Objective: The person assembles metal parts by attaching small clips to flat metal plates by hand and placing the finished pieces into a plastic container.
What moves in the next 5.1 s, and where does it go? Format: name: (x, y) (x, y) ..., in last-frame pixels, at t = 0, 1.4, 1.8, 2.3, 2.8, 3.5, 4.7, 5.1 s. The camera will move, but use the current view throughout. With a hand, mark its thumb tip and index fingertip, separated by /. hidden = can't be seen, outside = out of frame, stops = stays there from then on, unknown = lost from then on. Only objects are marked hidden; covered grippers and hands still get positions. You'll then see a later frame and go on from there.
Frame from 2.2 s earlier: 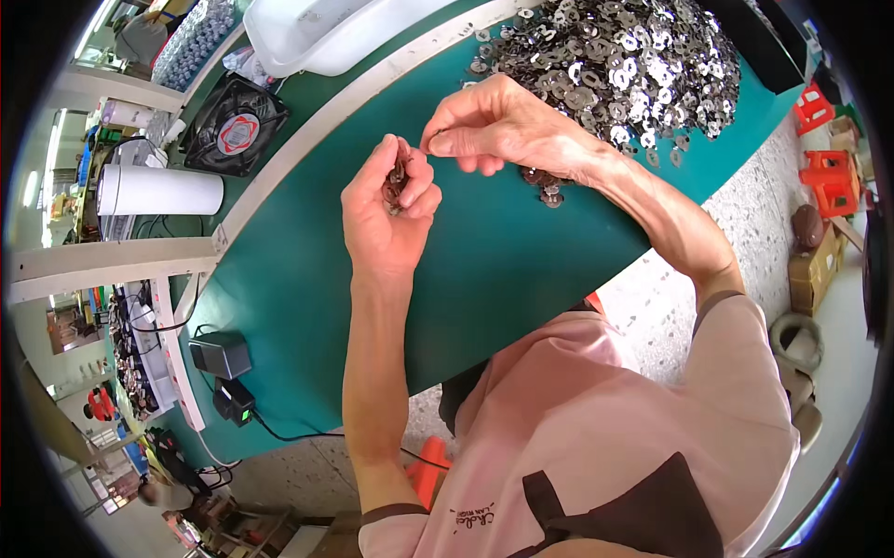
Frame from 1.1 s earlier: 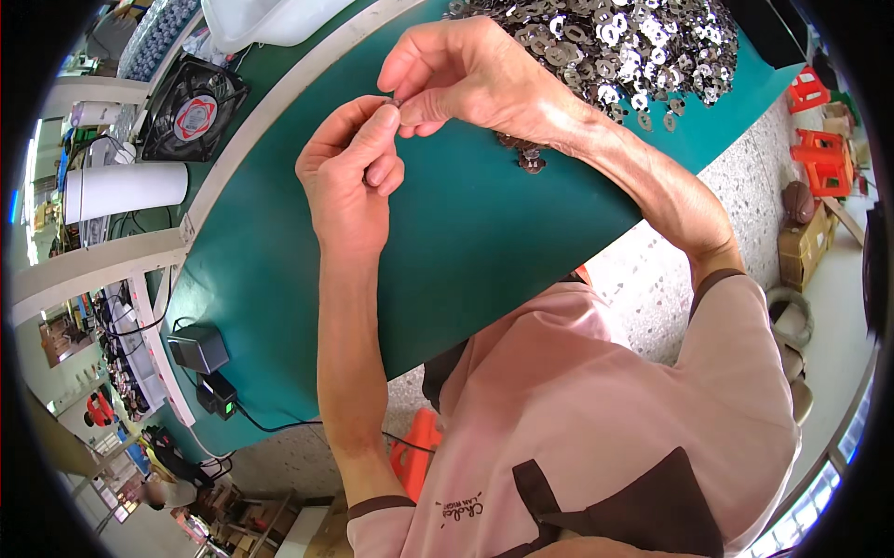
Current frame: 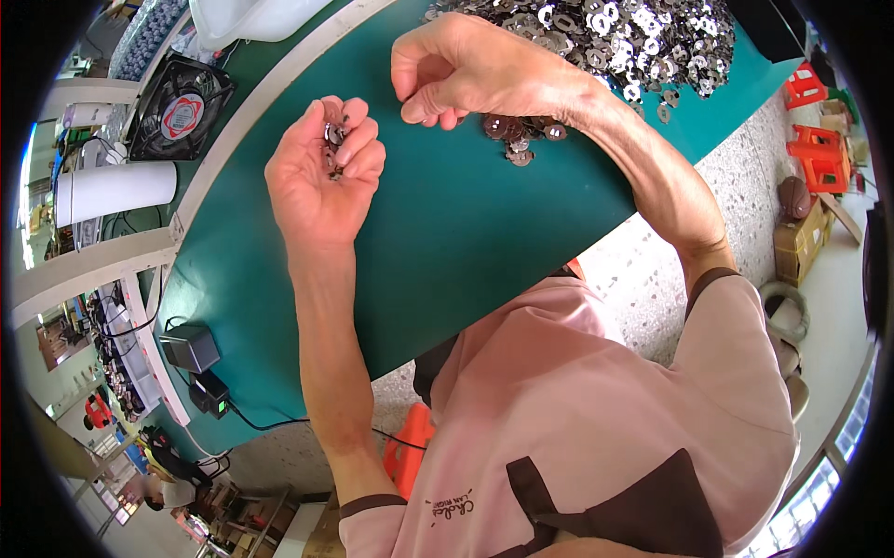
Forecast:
handful of assembled metal plates: (334, 144) hidden (331, 142) (337, 154) (343, 166) (337, 138) (336, 163) (344, 167)
flat metal plate with clip: (407, 103) (378, 100) (382, 102) (376, 105) hidden hidden hidden hidden
flat metal plate with clip: hidden hidden hidden hidden (383, 95) (383, 95) (356, 107) hidden
left hand: (315, 102)/(334, 111) (367, 107)/(374, 98) (380, 114)/(370, 103) (360, 105)/(369, 100) (346, 100)/(362, 116) (375, 107)/(376, 100) (339, 111)/(351, 90) (350, 104)/(370, 97)
right hand: (414, 115)/(419, 102) (439, 66)/(424, 48) (451, 96)/(440, 89) (400, 97)/(398, 93) (398, 101)/(389, 95) (397, 99)/(381, 88) (455, 119)/(450, 107) (439, 115)/(438, 106)

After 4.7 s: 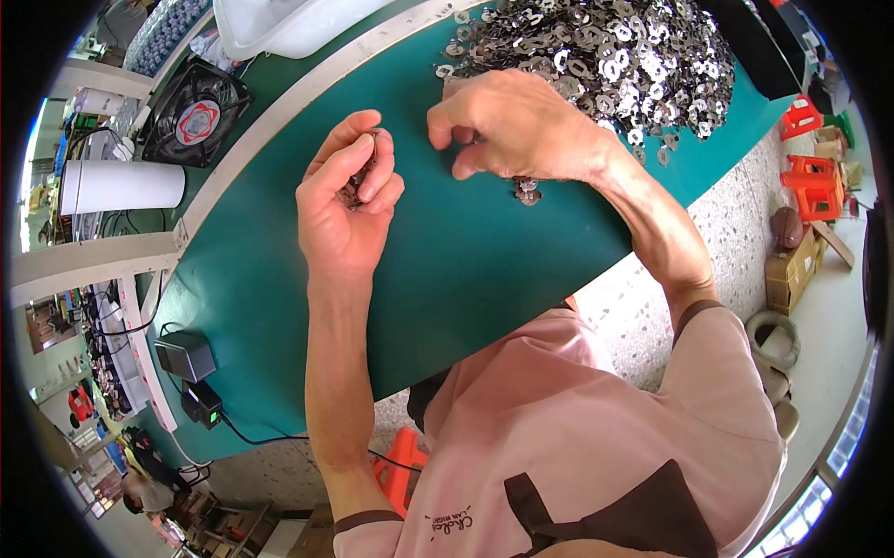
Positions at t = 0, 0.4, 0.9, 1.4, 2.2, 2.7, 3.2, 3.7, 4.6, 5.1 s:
handful of assembled metal plates: (353, 188) (361, 193) (366, 182) (370, 170) (368, 189) (360, 181) (373, 198) (366, 164) (356, 189) (364, 194)
flat metal plate with clip: hidden (442, 146) (419, 123) (417, 129) (385, 132) (370, 141) hidden hidden hidden hidden
flat metal plate with clip: hidden hidden hidden hidden hidden hidden (424, 133) (415, 129) (376, 138) hidden
flat metal plate with clip: hidden hidden (432, 155) (432, 155) (432, 155) (432, 155) (432, 155) (432, 155) (419, 146) (419, 124)
left hand: (360, 137)/(373, 118) (372, 132)/(390, 127) (404, 142)/(415, 124) (415, 146)/(411, 132) (363, 132)/(384, 137) (354, 135)/(372, 138) (377, 134)/(401, 125) (397, 142)/(401, 132) (357, 142)/(370, 126) (370, 133)/(390, 122)
right hand: (468, 154)/(464, 142) (455, 149)/(454, 141) (438, 120)/(430, 112) (432, 126)/(422, 118) (458, 143)/(446, 115) (465, 159)/(458, 146) (440, 131)/(420, 122) (432, 137)/(413, 114) (445, 149)/(443, 144) (426, 112)/(414, 108)

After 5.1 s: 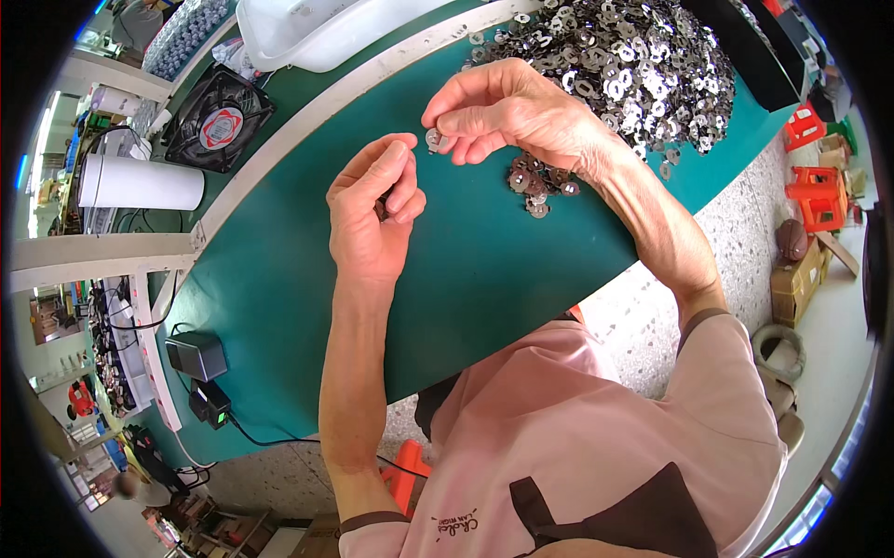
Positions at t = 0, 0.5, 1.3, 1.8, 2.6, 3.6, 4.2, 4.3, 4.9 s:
handful of assembled metal plates: (381, 205) (357, 128) (325, 10) stops
flat metal plate with clip: hidden hidden hidden hidden (451, 172) (450, 165) (448, 157) stops
left hand: (390, 146)/(409, 137) (412, 150)/(422, 152) outside (421, 111)/(406, 80) (426, 152)/(419, 122) (441, 175)/(433, 138) (445, 171)/(440, 140) (446, 170)/(441, 140) (440, 161)/(438, 143)
right hand: (444, 128)/(432, 124) (429, 142)/(421, 137) (442, 105)/(434, 108) (485, 136)/(465, 108) (477, 179)/(456, 160) (466, 175)/(461, 159) (465, 160)/(460, 159) (464, 159)/(460, 160) (465, 146)/(459, 154)

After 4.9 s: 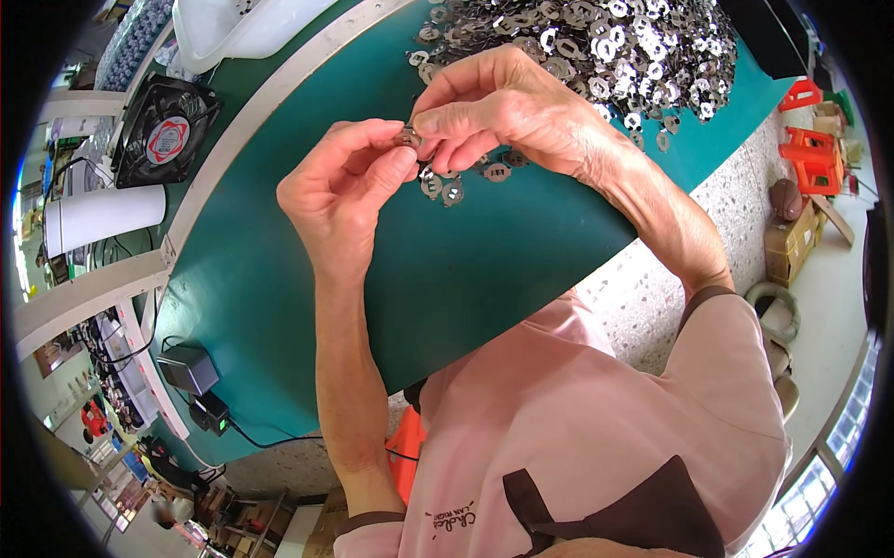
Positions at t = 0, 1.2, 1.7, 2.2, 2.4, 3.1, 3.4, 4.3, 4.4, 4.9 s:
flat metal plate with clip: (409, 135) (379, 143) hidden hidden hidden hidden hidden hidden hidden hidden
flat metal plate with clip: hidden (410, 129) (405, 136) (397, 137) (397, 134) (350, 149) (371, 163) hidden hidden hidden
flat metal plate with clip: hidden hidden hidden hidden hidden hidden (437, 155) (401, 141) (400, 138) (385, 136)
left hand: (401, 146)/(396, 126) (357, 142)/(362, 119) (372, 142)/(382, 121) (389, 154)/(382, 128) (393, 154)/(384, 127) (331, 143)/(335, 125) (358, 138)/(363, 113) (397, 155)/(392, 128) (398, 155)/(392, 123) (392, 150)/(386, 106)
right hand: (427, 130)/(422, 136) (428, 124)/(414, 117) (423, 131)/(409, 118) (436, 136)/(408, 112) (434, 134)/(407, 119) (448, 175)/(433, 162) (429, 148)/(427, 146) (428, 144)/(412, 124) (426, 144)/(412, 123) (431, 123)/(417, 105)

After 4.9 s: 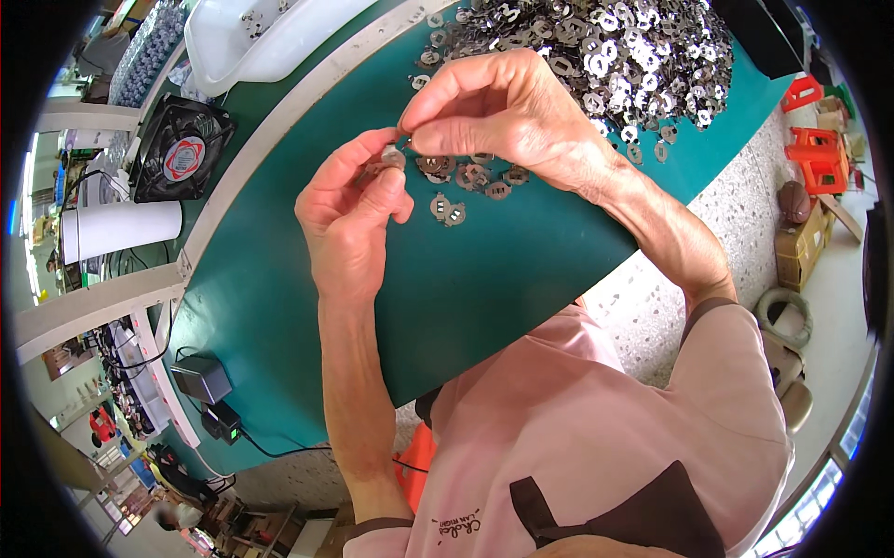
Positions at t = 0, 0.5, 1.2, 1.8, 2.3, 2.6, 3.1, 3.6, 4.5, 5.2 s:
flat metal plate with clip: (390, 159) (387, 186) hidden hidden hidden hidden hidden hidden hidden hidden
flat metal plate with clip: (405, 138) (411, 145) (385, 167) (351, 195) hidden hidden hidden hidden hidden hidden
flat metal plate with clip: hidden hidden hidden (450, 212) (426, 176) (424, 158) (421, 150) (418, 160) hidden hidden
left hand: (396, 172)/(391, 131) (378, 163)/(390, 147) (354, 159)/(375, 159) (331, 160)/(339, 194) (361, 162)/(379, 149) (403, 164)/(411, 154) (408, 169)/(408, 159) (419, 176)/(411, 157) (351, 166)/(363, 150) (392, 164)/(395, 147)
right hand: (432, 147)/(418, 130) (432, 150)/(419, 127) (457, 210)/(428, 189) (471, 216)/(446, 203) (445, 179)/(441, 175) (433, 145)/(423, 137) (435, 146)/(422, 133) (432, 161)/(426, 146) (437, 192)/(437, 180) (429, 181)/(411, 158)

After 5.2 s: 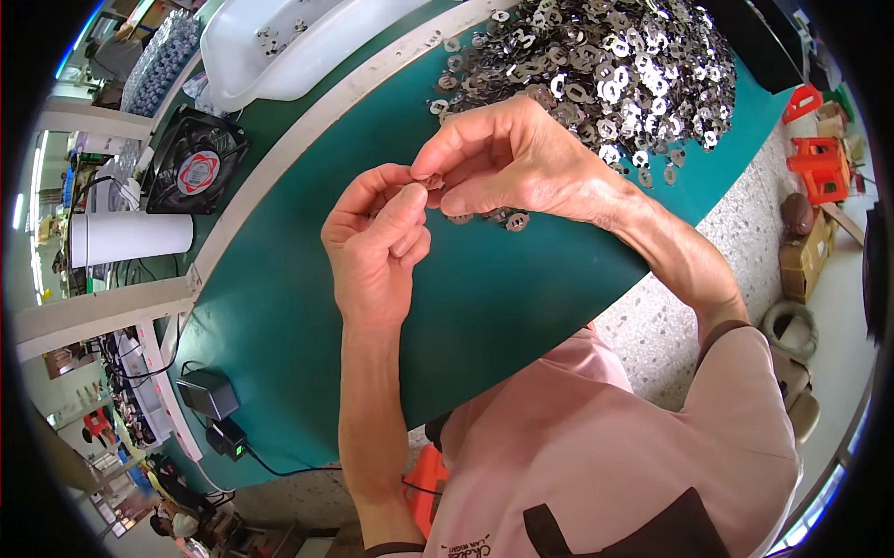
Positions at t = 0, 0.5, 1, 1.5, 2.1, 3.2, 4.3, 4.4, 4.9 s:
flat metal plate with clip: (430, 183) (440, 174) (437, 182) (435, 179) (386, 178) hidden hidden hidden hidden
flat metal plate with clip: hidden hidden hidden hidden (459, 212) (434, 184) hidden hidden hidden
flat metal plate with clip: hidden hidden hidden hidden hidden hidden (453, 199) (439, 183) (438, 179)
left hand: (411, 187)/(414, 170) (436, 193)/(422, 167) (438, 193)/(430, 183) (437, 189)/(426, 177) (367, 177)/(390, 185) (443, 194)/(430, 179) (374, 180)/(387, 173) (385, 180)/(397, 172) (415, 178)/(433, 185)
right hand: (450, 206)/(431, 182) (454, 193)/(431, 156) (460, 183)/(429, 159) (450, 183)/(435, 153) (478, 212)/(460, 201) (451, 184)/(439, 170) (451, 191)/(448, 189) (451, 185)/(442, 182) (453, 178)/(441, 170)

